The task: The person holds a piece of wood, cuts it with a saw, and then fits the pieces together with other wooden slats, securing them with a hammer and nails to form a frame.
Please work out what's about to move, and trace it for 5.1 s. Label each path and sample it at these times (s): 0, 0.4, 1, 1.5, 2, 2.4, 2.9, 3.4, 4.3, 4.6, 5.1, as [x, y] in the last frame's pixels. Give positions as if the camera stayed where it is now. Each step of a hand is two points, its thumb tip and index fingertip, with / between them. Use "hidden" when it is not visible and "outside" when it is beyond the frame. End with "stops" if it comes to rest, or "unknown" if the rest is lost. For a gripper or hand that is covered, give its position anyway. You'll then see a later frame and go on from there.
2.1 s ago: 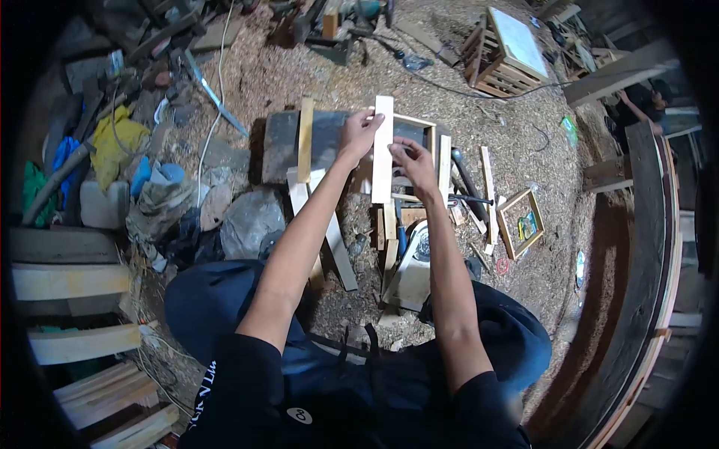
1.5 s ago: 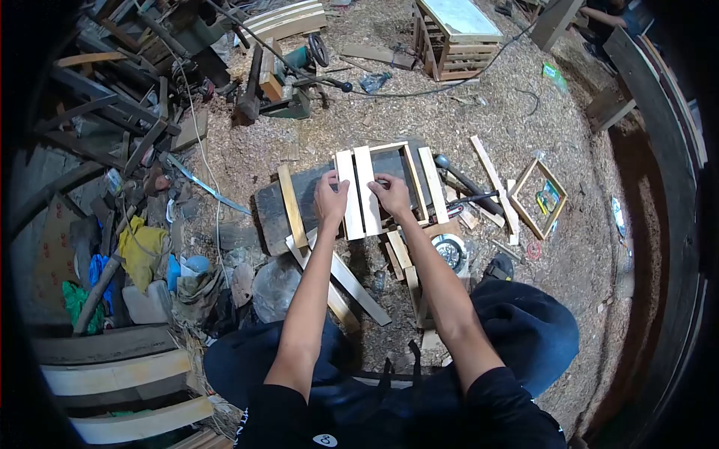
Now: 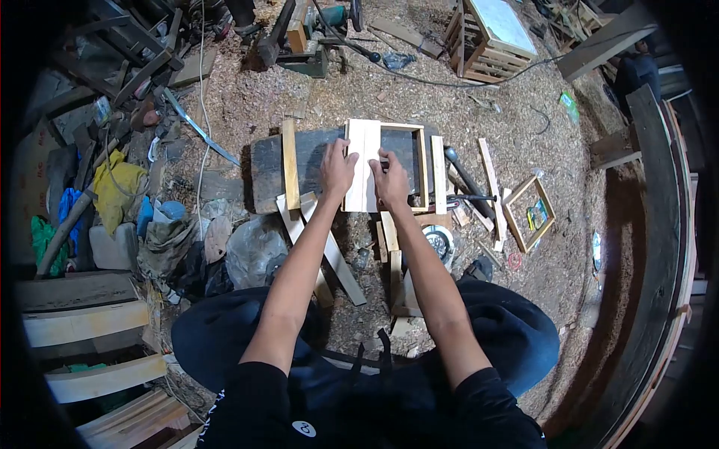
left hand: [356, 156]/[347, 144] [356, 156]/[344, 144] [450, 220]/[445, 213] [433, 249]/[432, 241] [427, 248]/[425, 244] [428, 247]/[430, 240] [432, 248]/[431, 243] [435, 249]/[433, 247] [433, 247]/[428, 246] [441, 257]/[440, 251] [460, 232]/[457, 230]
right hand: [373, 160]/[381, 152] [376, 161]/[389, 150] [467, 219]/[467, 216] [451, 245]/[452, 244] [440, 255]/[442, 252] [442, 258]/[446, 255] [445, 255]/[447, 254] [446, 256]/[447, 255] [443, 249]/[439, 248] [443, 253]/[438, 257] [462, 234]/[461, 235]

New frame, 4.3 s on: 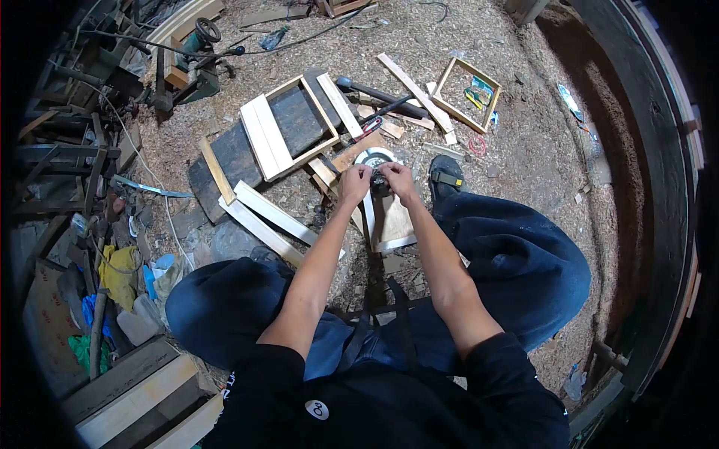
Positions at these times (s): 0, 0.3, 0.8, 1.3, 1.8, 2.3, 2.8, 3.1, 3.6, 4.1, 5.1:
pale wooden slat: [273, 132] [273, 132] [273, 132] [273, 132] [273, 132] [273, 132] [273, 132] [268, 122] [264, 120] [261, 122] [259, 123]
rectangular wooden frame: [290, 127] [290, 127] [290, 127] [290, 127] [290, 127] [290, 127] [290, 127] [283, 116] [281, 115] stops
dark flat metal bar used as a hammer: [386, 109] [386, 109] [386, 109] [386, 102] [386, 95] [326, 111] [318, 92] [309, 84] [312, 79] [292, 122] [281, 137]
left hand: [369, 170]/[366, 171] [378, 174]/[376, 169] [381, 141]/[379, 140] [380, 92]/[377, 92] [328, 86]/[325, 86] [249, 152]/[245, 153] [254, 147]/[252, 150] [250, 143]/[249, 145] [248, 144]/[246, 146] [258, 157]/[257, 156] [261, 163]/[261, 160]
right hand: [380, 166]/[377, 168] [384, 170]/[383, 176] [390, 143]/[393, 145] [385, 110]/[383, 105] [393, 88]/[395, 87] [339, 130]/[355, 128] [327, 122]/[338, 119] [323, 110]/[331, 108] [318, 98]/[332, 96] [303, 143]/[314, 143] [291, 154]/[304, 153]

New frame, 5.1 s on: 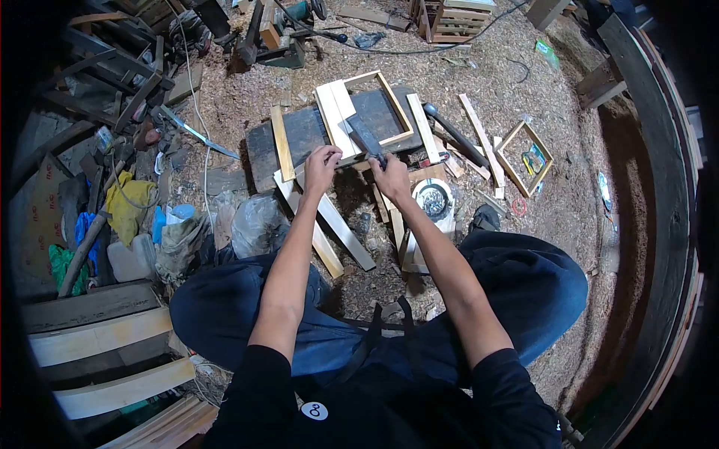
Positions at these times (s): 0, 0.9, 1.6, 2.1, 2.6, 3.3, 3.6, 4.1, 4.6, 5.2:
pale wooden slat: [347, 116] [347, 116] [347, 116] [347, 116] [347, 116] [348, 117] [351, 114] [334, 109] stops
pale wooden slat: [335, 121] [330, 121] [330, 121] [330, 121] [330, 121] [332, 121] [335, 119] [326, 118] [345, 119] [371, 155]
rectangular wooden frame: [364, 118] [364, 118] [364, 118] [364, 118] [364, 118] [362, 115] [362, 114] [337, 104] stops
dark flat metal bar used as a hammer: [366, 138] [348, 154] [347, 148] [347, 153] [348, 154] [374, 133] [382, 117] [378, 96] [409, 108] [427, 134]
left hand: [338, 155]/[339, 152] [338, 157]/[337, 153] [336, 157]/[335, 154] [336, 158]/[335, 154] [337, 157]/[336, 154] [332, 152]/[342, 134] [336, 150]/[346, 137] [347, 139]/[349, 119] [369, 132]/[369, 111] [401, 150]/[390, 138]
right hand: [372, 159]/[382, 162] [359, 170]/[364, 178] [359, 167]/[365, 175] [357, 171]/[363, 178] [360, 172]/[367, 179] [368, 154]/[381, 159] [377, 138]/[390, 142] [376, 117]/[390, 114] [409, 129]/[418, 130] [430, 152]/[433, 157]

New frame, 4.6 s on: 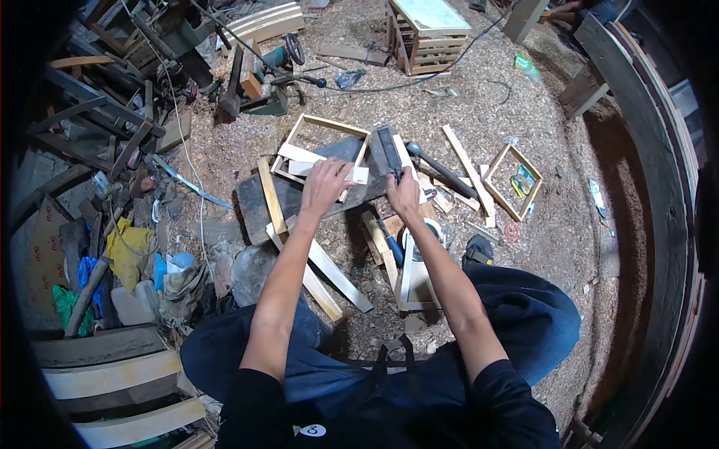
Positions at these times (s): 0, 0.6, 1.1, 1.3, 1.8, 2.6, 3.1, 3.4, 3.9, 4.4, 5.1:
pale wooden slat: [328, 172] [357, 202] stops
dark flat metal bar used as a hammer: [390, 153] [411, 177] [403, 179] [403, 179] [403, 174] [397, 183] [407, 177] [402, 176] [396, 182] [397, 183] [401, 173]
left hand: [352, 184]/[350, 163] [386, 194]/[375, 184] [389, 190]/[386, 175] [391, 185]/[390, 181] [389, 185]/[388, 180] [389, 185]/[387, 179] [378, 197]/[374, 181] stops
right hand: [392, 175]/[401, 174] [415, 195]/[418, 199] [409, 196]/[412, 200] [409, 196]/[411, 201] [408, 193]/[409, 201] [404, 197]/[406, 204] [410, 198]/[409, 205] [407, 196]/[406, 208] [405, 196]/[405, 206] stops

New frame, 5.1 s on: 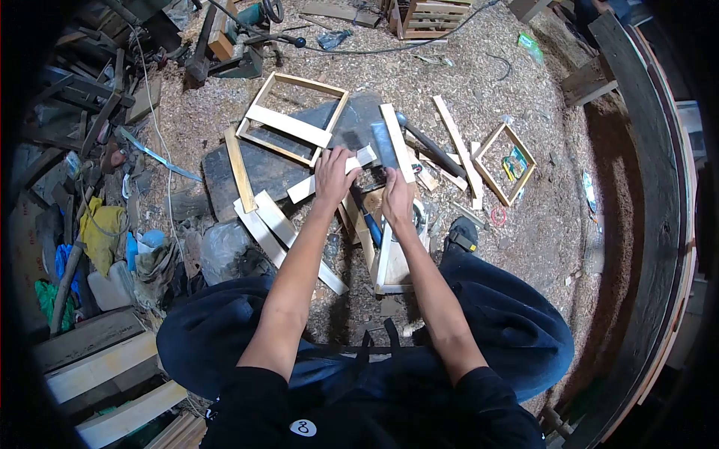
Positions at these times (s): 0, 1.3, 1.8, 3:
pale wooden slat: [331, 174] [358, 176] [363, 150] [362, 148]
dark flat metal bar used as a hammer: [384, 147] [408, 146] [390, 130] [434, 208]
left hand: [358, 171]/[352, 156] [376, 157]/[360, 145] [368, 127]/[352, 119] [391, 230]/[389, 224]
right hand: [388, 171]/[387, 178] [392, 169]/[393, 168] [376, 150]/[383, 152] [417, 226]/[424, 230]

